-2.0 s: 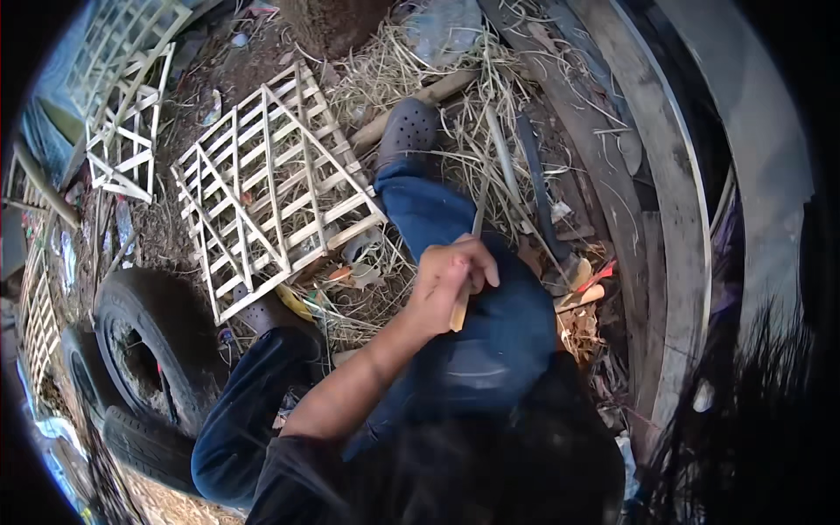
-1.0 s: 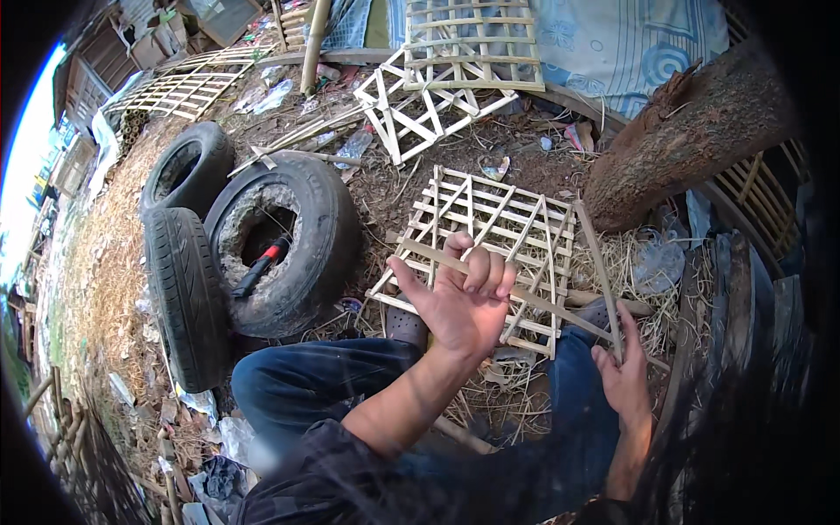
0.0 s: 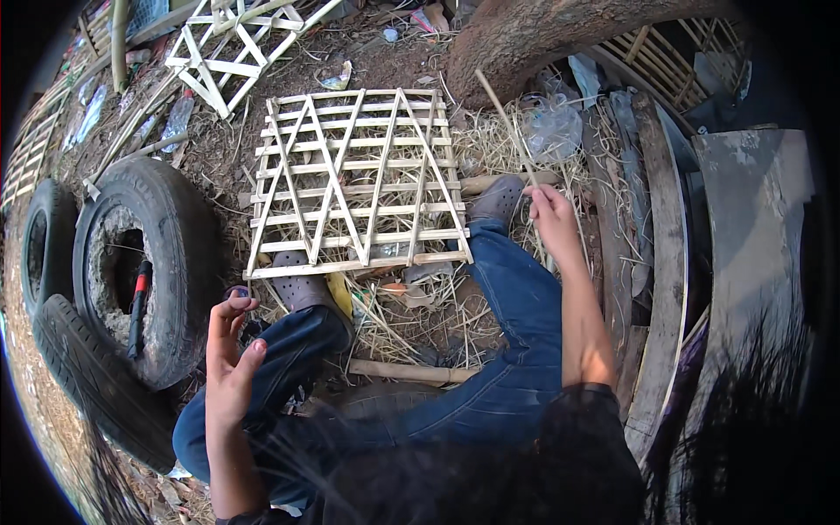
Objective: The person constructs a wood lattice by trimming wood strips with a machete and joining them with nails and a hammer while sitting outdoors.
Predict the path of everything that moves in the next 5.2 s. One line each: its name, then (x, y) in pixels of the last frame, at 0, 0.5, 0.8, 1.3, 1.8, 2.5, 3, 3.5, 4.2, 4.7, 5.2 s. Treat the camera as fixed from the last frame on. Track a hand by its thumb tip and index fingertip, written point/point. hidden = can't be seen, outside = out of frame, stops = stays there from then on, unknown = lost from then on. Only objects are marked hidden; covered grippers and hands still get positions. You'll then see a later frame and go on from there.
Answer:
long bamboo strip: (517, 144) (466, 201) (447, 269) (438, 248) (412, 204) (436, 196) (385, 210) (395, 246) (449, 277) (406, 208) (415, 221)
machete with dark handle: (588, 271) (588, 271) (588, 271) (588, 271) (565, 273) (593, 255) (348, 177) (330, 272) (534, 133) (557, 161) (324, 281)
left hand: (264, 345)/(246, 300) (300, 345)/(283, 311) (325, 350)/(316, 315) (336, 374)/(333, 383) (391, 362)/(366, 377) (386, 345)/(371, 362) (377, 368)/(350, 352) (386, 398)/(361, 376) (370, 414)/(364, 381) (364, 353)/(327, 351) (379, 368)/(331, 353)
right hand: (538, 194)/(528, 194) (494, 225)/(495, 210) (446, 279)/(441, 267) (487, 250)/(494, 225) (557, 313)/(570, 310) (595, 299)/(594, 306) (457, 297)/(480, 269) (437, 314)/(463, 280) (570, 196)/(590, 208) (569, 211)/(564, 237) (417, 322)/(446, 289)

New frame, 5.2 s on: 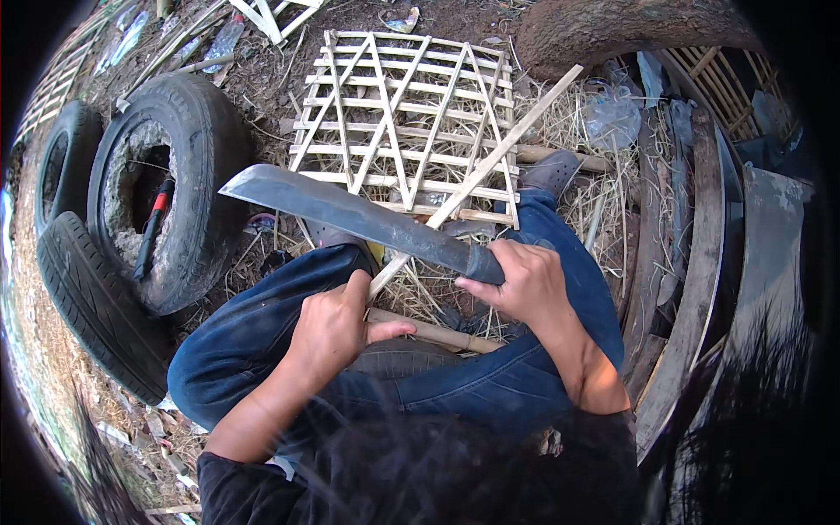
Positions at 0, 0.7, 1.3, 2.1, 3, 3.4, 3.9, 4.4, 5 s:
long bamboo strip: (478, 176) (481, 194) (501, 172) (380, 133) (457, 256) (471, 247) (496, 167) (548, 174) (492, 185)
machete with dark handle: (367, 220) (533, 125) (689, 206) (482, 109) (609, 139) (612, 139) (464, 129) (406, 241) (524, 135)
left hand: (409, 326)/(358, 301) (390, 309)/(348, 298) (393, 302)/(353, 274) (485, 235)/(482, 226) (276, 281)/(271, 215) (308, 318)/(273, 282) (440, 310)/(407, 299) (461, 294)/(425, 267) (400, 306)/(362, 304)
right hand: (457, 284)/(493, 255) (583, 204)/(610, 201) (677, 229)/(658, 243) (505, 290)/(512, 249) (615, 275)/(613, 250) (613, 233)/(611, 221) (535, 259)/(548, 238) (497, 295)/(520, 258) (571, 219)/(599, 208)

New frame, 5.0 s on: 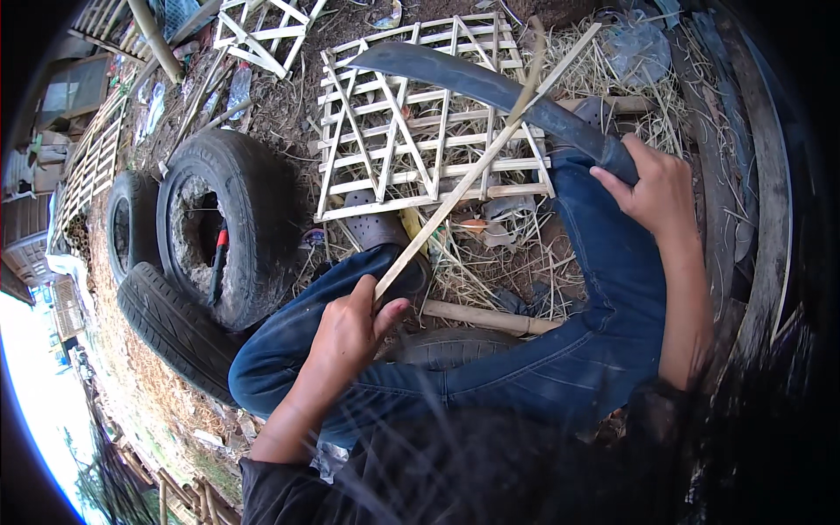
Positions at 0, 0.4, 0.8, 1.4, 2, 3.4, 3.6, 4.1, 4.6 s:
long bamboo strip: (486, 159) (481, 158) (483, 157) (439, 132) (533, 110) (314, 159) (345, 158) (368, 225) (428, 202)
machete with dark handle: (505, 94) (505, 87) (553, 74) (651, 56) (415, 221) (414, 72) (452, 79) (463, 113) (517, 70)
left hand: (407, 300)/(372, 303) (412, 322)/(368, 310) (406, 302)/(368, 297) (400, 287)/(379, 295) (498, 300)/(482, 273) (419, 222)/(443, 213) (434, 221)/(450, 200) (314, 262)/(306, 181) (340, 308)/(303, 313)
right hand: (589, 175)/(623, 155) (585, 177)/(619, 163) (609, 153)/(639, 154) (668, 139)/(670, 160) (524, 259)/(558, 222) (495, 269)/(499, 241) (504, 258)/(514, 242) (558, 263)/(558, 239) (612, 173)/(614, 141)

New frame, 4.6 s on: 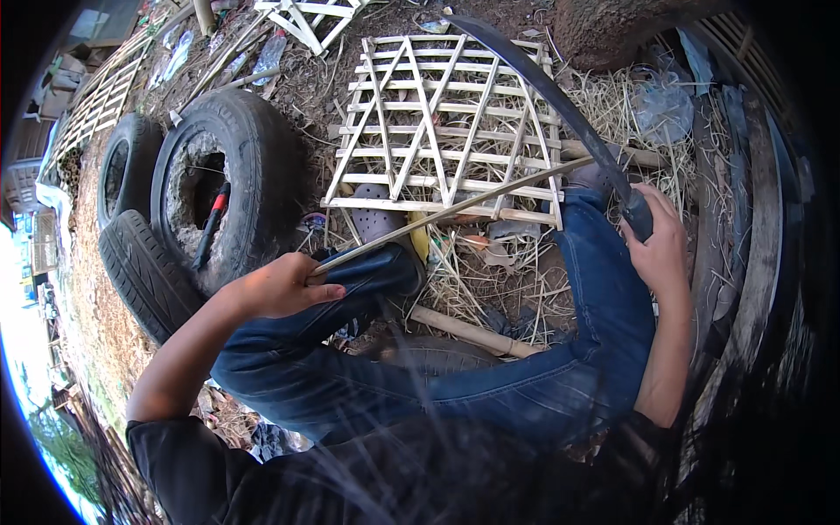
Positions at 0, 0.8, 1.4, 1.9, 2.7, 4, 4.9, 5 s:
long bamboo strip: (453, 210) (546, 183) (447, 168) (543, 172) (525, 212) (544, 167) (470, 176) (474, 187)
machete with dark handle: (564, 108) (480, 181) (726, 153) (428, 227) (457, 212) (491, 152) (695, 150) (679, 133)
left hand: (344, 297)/(303, 295) (459, 290)/(433, 291) (391, 306)/(373, 316) (474, 331)/(467, 326) (426, 335)/(404, 331) (463, 338)/(431, 339) (413, 344)/(386, 347) (421, 347)/(396, 349)
right hand: (627, 220)/(636, 193) (570, 244)/(609, 222) (708, 208)/(702, 231) (527, 283)/(567, 259) (546, 259)/(584, 242) (592, 250)/(620, 239) (686, 210)/(676, 235) (678, 207)/(671, 229)

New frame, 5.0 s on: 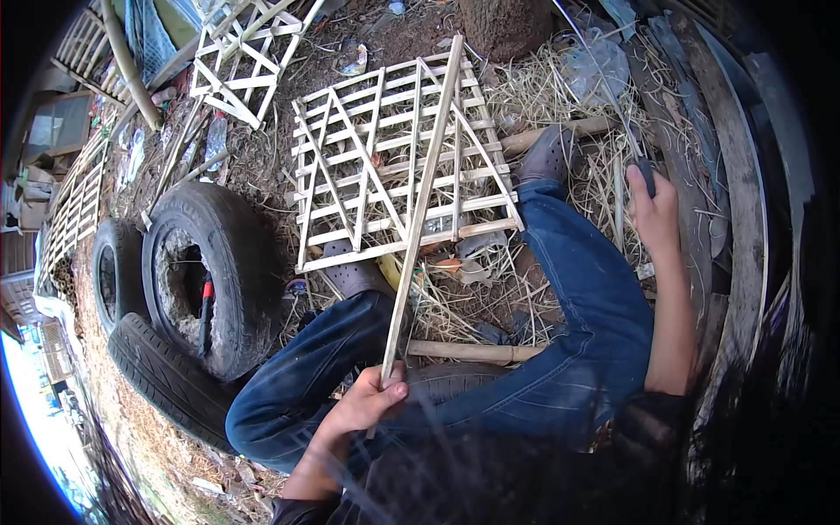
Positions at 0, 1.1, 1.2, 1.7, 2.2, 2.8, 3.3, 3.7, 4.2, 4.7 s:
long bamboo strip: (416, 223) (466, 221) (472, 207) (439, 227) (456, 239) (384, 229) (334, 216) (319, 205) (337, 193) (393, 241)
machete with dark handle: (608, 92) (546, 87) (424, 185) (567, 91) (414, 216) (657, 123) (550, 107) (561, 120) (562, 116) (642, 164)
left hand: (405, 386)/(386, 393) (412, 350)/(394, 354) (412, 345)/(393, 350) (398, 378)/(394, 379) (415, 373)/(410, 368) (392, 354)/(392, 369) (338, 281)/(382, 322) (321, 275)/(380, 318) (343, 288)/(399, 329) (388, 351)/(396, 376)
right hand: (629, 169)/(631, 193) (593, 193)/(608, 200) (531, 249)/(561, 230) (600, 152)/(615, 169) (508, 248)/(539, 221) (663, 162)/(658, 188) (606, 172)/(623, 177) (605, 176)/(625, 186) (609, 172)/(625, 184) (646, 200)/(658, 229)

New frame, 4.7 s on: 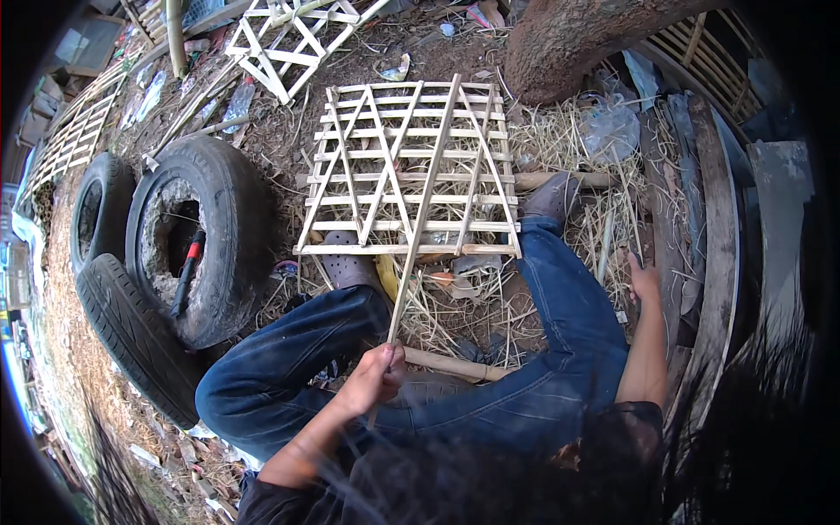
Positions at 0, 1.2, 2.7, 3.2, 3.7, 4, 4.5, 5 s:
long bamboo strip: (416, 239) (388, 199) (452, 161) stops
machete with dark handle: (633, 223) (607, 252) stops
left hand: (390, 341)/(391, 368) (402, 251)/(413, 260) (377, 281)/(354, 287) stops
right hand: (631, 254)/(636, 282) (437, 312)/(432, 316) (466, 239)/(462, 245) (465, 239)/(461, 240) (467, 238)/(463, 246) (470, 238)/(467, 244) (458, 241)/(459, 246) (460, 243)/(459, 247)

